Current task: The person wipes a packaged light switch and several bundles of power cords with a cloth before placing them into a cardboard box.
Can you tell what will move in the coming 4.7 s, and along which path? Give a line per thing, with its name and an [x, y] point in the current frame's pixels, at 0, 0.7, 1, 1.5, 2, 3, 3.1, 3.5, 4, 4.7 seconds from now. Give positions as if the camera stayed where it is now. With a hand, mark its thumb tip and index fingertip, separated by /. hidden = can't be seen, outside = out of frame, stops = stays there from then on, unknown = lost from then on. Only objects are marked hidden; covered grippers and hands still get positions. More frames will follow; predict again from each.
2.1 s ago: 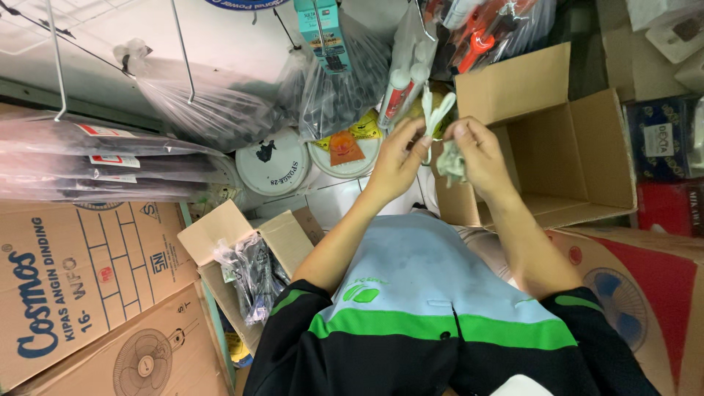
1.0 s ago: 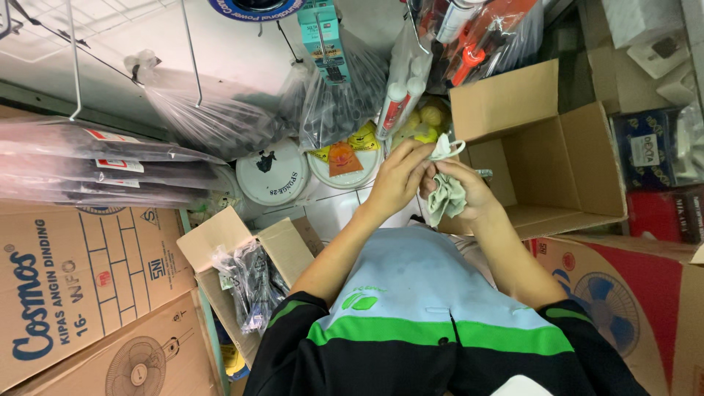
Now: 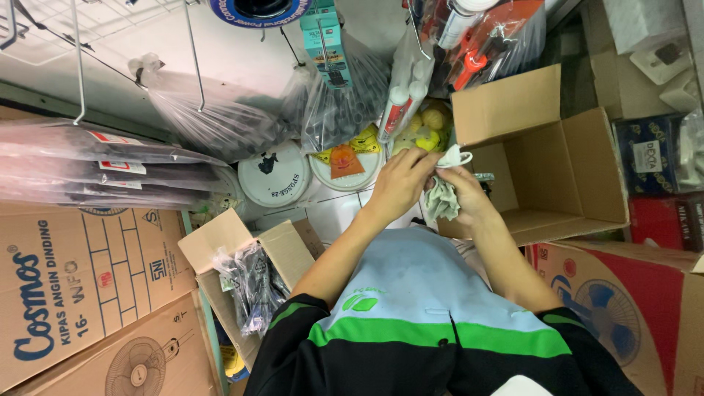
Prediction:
white power cord bundle: [455, 161] [432, 134] [438, 163] [448, 165] [441, 131] [442, 174] [438, 171] [427, 150] [423, 121] [414, 56]
pale green cloth: [443, 191] [488, 152] [457, 145] [478, 142] [549, 124] [465, 168] [463, 171] [455, 166] [451, 156] [452, 126]
left hand: [430, 173]/[440, 153] [427, 160]/[431, 149] [440, 174]/[448, 161] [447, 180]/[456, 174] [428, 157]/[448, 145] [436, 180]/[446, 163] [434, 178]/[438, 156] [437, 152]/[448, 134] [438, 169]/[445, 164] [417, 73]/[439, 54]
right hand: [442, 169]/[434, 169] [490, 149]/[492, 133] [463, 127]/[461, 116] [462, 132]/[462, 136] [555, 142]/[561, 100] [456, 164]/[466, 146] [448, 159]/[453, 150] [448, 163]/[453, 152] [451, 159]/[457, 134] [429, 124]/[434, 85]

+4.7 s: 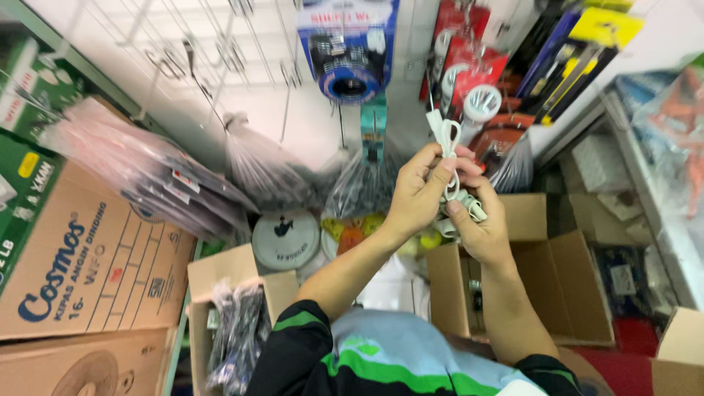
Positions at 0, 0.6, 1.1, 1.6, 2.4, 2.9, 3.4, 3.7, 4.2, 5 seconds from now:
white power cord bundle: [448, 154] outside outside outside outside hidden hidden hidden hidden hidden
pale green cloth: [466, 207] [503, 53] outside outside outside outside outside [526, 56] [407, 191] [416, 153]
clear packet of white tubes with red labels: [424, 181] [424, 181] [424, 181] [424, 181] [424, 181] [424, 181] [424, 181] [424, 181] [424, 181] [426, 150]
left hand: [451, 161]/[465, 154] outside outside outside outside outside outside [509, 105]/[501, 18] [418, 192]/[419, 186] [422, 157]/[423, 119]
right hand: [450, 202]/[457, 177] [479, 26]/outside outside outside outside outside outside [553, 88]/[543, 28] [448, 171]/[451, 158] [441, 128]/[439, 115]

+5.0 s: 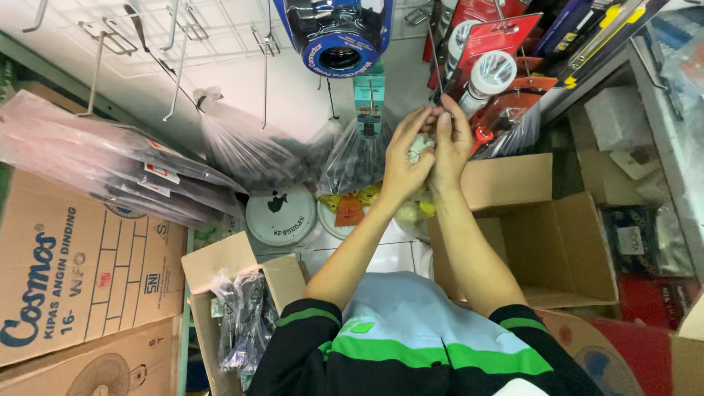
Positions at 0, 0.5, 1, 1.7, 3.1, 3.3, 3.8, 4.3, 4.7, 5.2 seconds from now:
pale green cloth: [419, 147] [418, 150] [418, 152] [415, 156] [434, 109] [443, 78] hidden hidden hidden hidden
clear packet of white tubes with red labels: [431, 142] [435, 127] [436, 130] [435, 133] hidden [437, 143] [436, 138] hidden hidden hidden
left hand: [425, 151]/[426, 110] [429, 150]/[429, 111] [431, 154]/[429, 114] [428, 159]/[425, 125] [444, 117]/[431, 80] [448, 73]/[442, 38] [466, 70]/[461, 23] [477, 70]/[458, 19] [474, 70]/[461, 18] [475, 85]/[459, 33]
right hand: [445, 116]/[443, 100] [454, 100]/[447, 96] [465, 95]/[460, 83] [472, 101]/[463, 89] [465, 78]/[461, 59] [469, 80]/[465, 62] [482, 85]/[478, 65] [449, 86]/[446, 68] [433, 86]/[430, 71] [466, 86]/[459, 70]

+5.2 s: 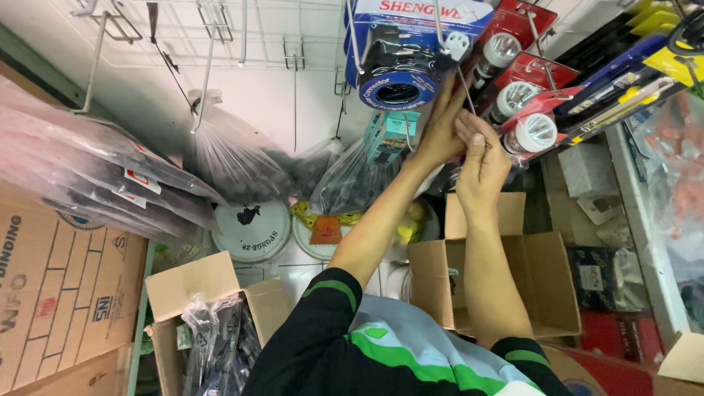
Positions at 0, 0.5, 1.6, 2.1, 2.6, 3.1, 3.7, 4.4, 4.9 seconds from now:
pale green cloth: hidden [437, 139] [409, 189] [408, 198] [404, 199] [402, 198] [410, 207] [442, 291] [451, 302]
left hand: [475, 127]/[467, 77] [454, 130]/[442, 93] [423, 190]/[418, 163] [422, 198]/[417, 171] [418, 200]/[416, 172] [417, 198]/[414, 172] [422, 209]/[424, 186] [436, 285]/[431, 268] [434, 298]/[433, 282]
right hand: [479, 134]/[471, 116] [463, 126]/[455, 111] [434, 156]/[438, 130] [441, 153]/[435, 132] [455, 151]/[452, 125] [450, 141]/[446, 123] [444, 186]/[464, 154] [444, 294]/[446, 278] [457, 292]/[454, 288]

